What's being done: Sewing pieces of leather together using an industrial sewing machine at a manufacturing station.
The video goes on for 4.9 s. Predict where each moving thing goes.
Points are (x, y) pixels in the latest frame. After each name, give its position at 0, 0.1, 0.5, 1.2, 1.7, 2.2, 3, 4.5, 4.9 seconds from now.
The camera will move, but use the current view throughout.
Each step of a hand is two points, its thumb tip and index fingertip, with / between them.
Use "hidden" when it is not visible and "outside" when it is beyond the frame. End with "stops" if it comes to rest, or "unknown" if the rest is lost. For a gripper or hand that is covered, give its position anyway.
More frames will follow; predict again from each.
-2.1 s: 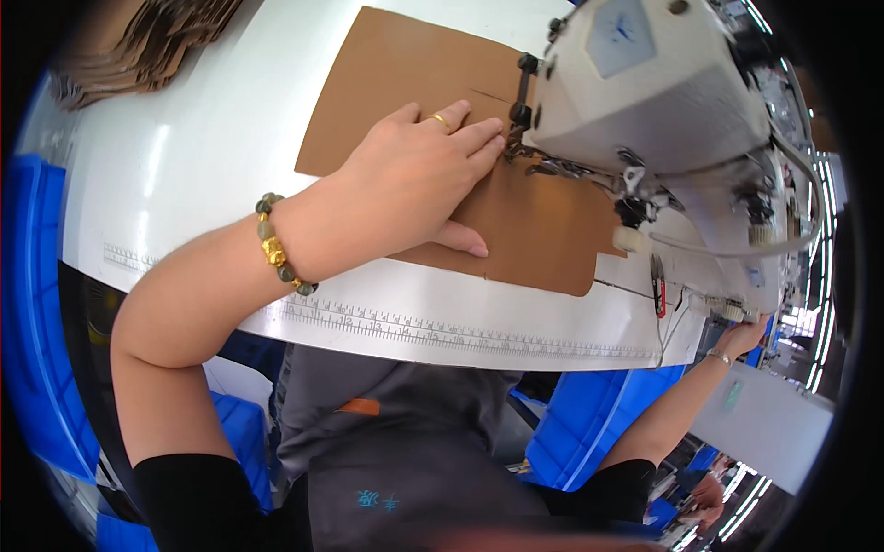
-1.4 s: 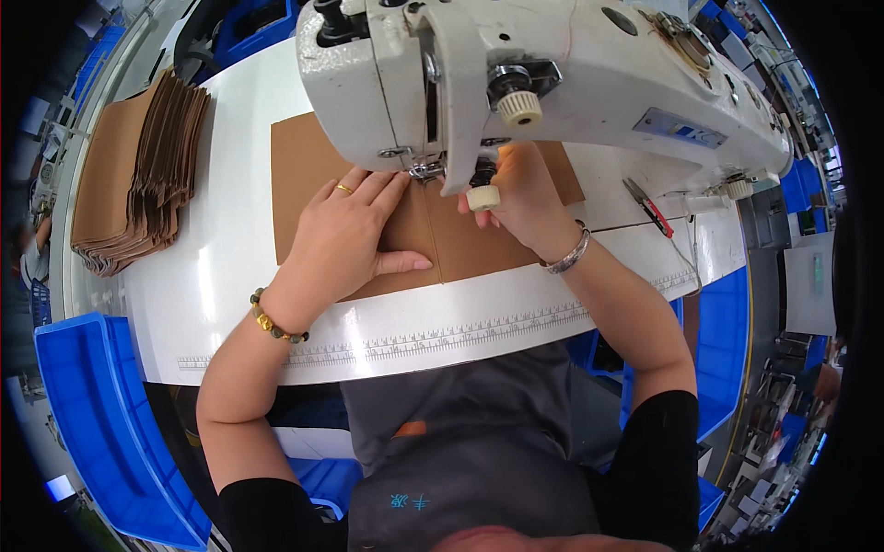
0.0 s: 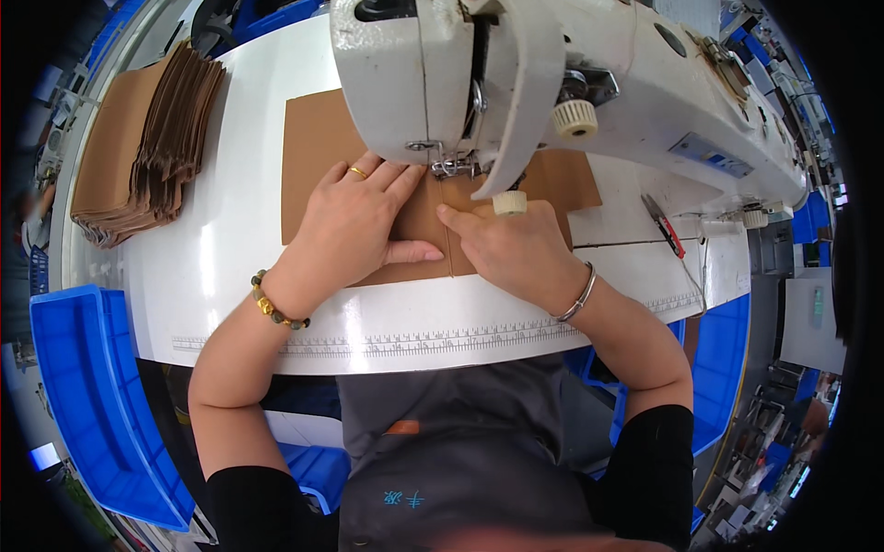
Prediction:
brown leather panel: (442, 190) (441, 190) (440, 189) (435, 186) (438, 187) (440, 182) (424, 265) (604, 318) (734, 416)
left hand: (436, 254)/(411, 166) (436, 255)/(410, 166) (441, 256)/(411, 170) (436, 246)/(410, 158) (437, 249)/(408, 159) (437, 245)/(407, 161) (414, 361)/(403, 259) (428, 377)/(432, 325) (401, 331)/(399, 283)
right hand: (460, 230)/(450, 216) (461, 230)/(450, 214) (462, 230)/(448, 211) (472, 229)/(445, 205) (465, 228)/(449, 207) (468, 224)/(453, 207) (492, 183)/(485, 192) (675, 345)/(684, 330) (758, 394)/(761, 397)

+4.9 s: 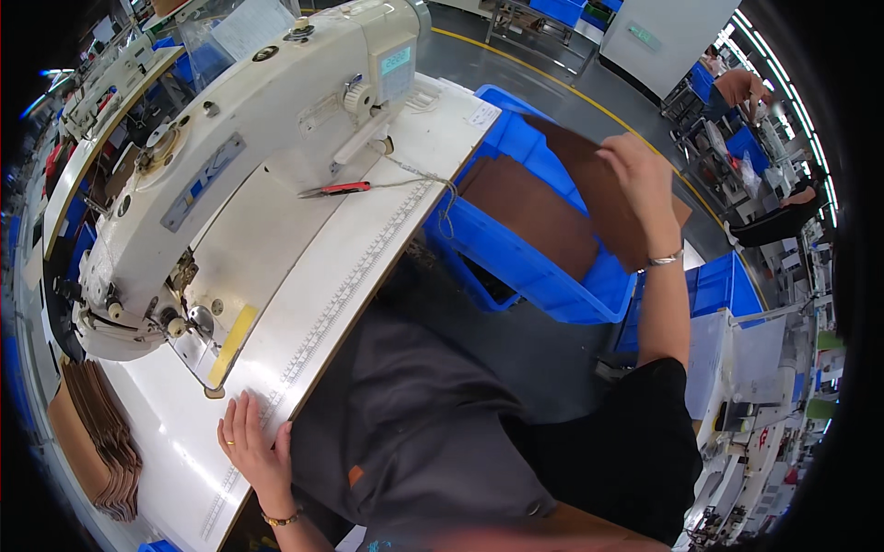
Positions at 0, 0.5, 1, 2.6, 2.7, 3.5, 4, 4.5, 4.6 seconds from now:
brown leather panel: (608, 190) (534, 209) (521, 195) hidden hidden hidden hidden hidden hidden
brown leather panel: hidden hidden hidden (142, 449) (152, 447) (225, 354) (218, 337) stops
left hand: (286, 422)/(248, 398) (288, 423)/(251, 400) (295, 426)/(257, 401) (183, 440)/(178, 440) (198, 438)/(193, 438) (259, 398)/(229, 366) (242, 372)/(220, 342) (247, 366)/(221, 339) (245, 364)/(220, 339)
right hand: (601, 151)/(608, 148) (556, 176)/(563, 163) (517, 250)/(516, 231) (274, 385)/(251, 384) (264, 391)/(237, 390) (296, 253)/(274, 253) (277, 238)/(261, 236) (242, 311)/(237, 314) (234, 314)/(231, 314)

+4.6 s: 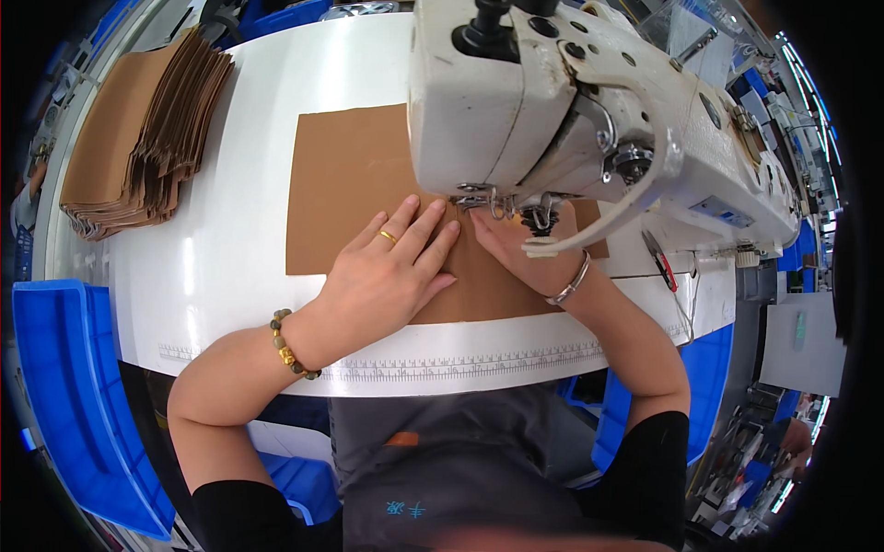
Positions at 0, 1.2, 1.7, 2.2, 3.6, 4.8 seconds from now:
brown leather panel: (446, 218) (443, 216) (450, 217) (454, 222) (447, 218) (424, 209)
left hand: (444, 278)/(450, 228) (428, 236)/(438, 215) (426, 236)/(445, 211) (426, 252)/(445, 230) (429, 269)/(456, 230) (426, 251)/(451, 210)
right hand: (481, 220)/(475, 214) (475, 234)/(475, 233) (471, 242)/(467, 229) (482, 256)/(469, 225) (465, 303)/(450, 277) (811, 217)/(802, 213)

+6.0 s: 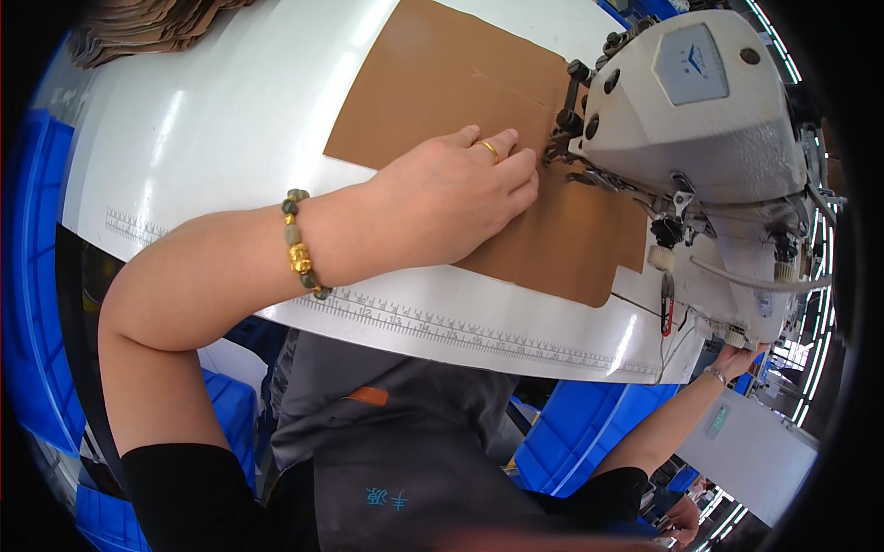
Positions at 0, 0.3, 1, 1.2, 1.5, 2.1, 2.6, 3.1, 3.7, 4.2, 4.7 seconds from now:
brown leather panel: (495, 155) (495, 153) (524, 174) (520, 177) (516, 177) (518, 174) (518, 171) (520, 171) stops
left hand: (483, 202)/(526, 168) (477, 201)/(521, 166) (493, 226)/(508, 143) (490, 233)/(503, 144) (489, 230)/(504, 142) (489, 228)/(506, 144) (490, 223)/(507, 141) (491, 220)/(509, 138) (499, 224)/(521, 140) (502, 222)/(516, 139) (502, 216)/(513, 134)
right hand: (765, 347)/(764, 328) (761, 349)/(760, 328) (555, 214)/(548, 173) (549, 206)/(548, 167) (538, 214)/(546, 220) (513, 233)/(513, 206) (510, 232)/(509, 201) (516, 226)/(516, 203) (526, 228)/(534, 228) (525, 226)/(535, 230) (531, 221)/(538, 220)

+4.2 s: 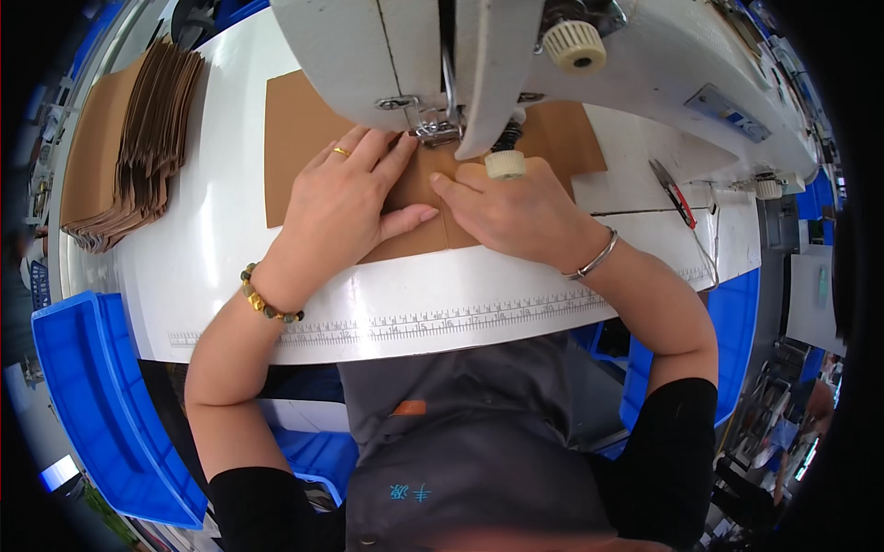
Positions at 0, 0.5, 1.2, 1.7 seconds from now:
brown leather panel: (431, 163) (432, 160) (412, 229) (448, 302)
left hand: (434, 212)/(408, 137) (431, 207)/(404, 135) (408, 310)/(388, 227) (437, 401)/(431, 336)
right hand: (458, 203)/(468, 201) (463, 195)/(469, 191) (483, 165)/(484, 171) (444, 233)/(484, 195)

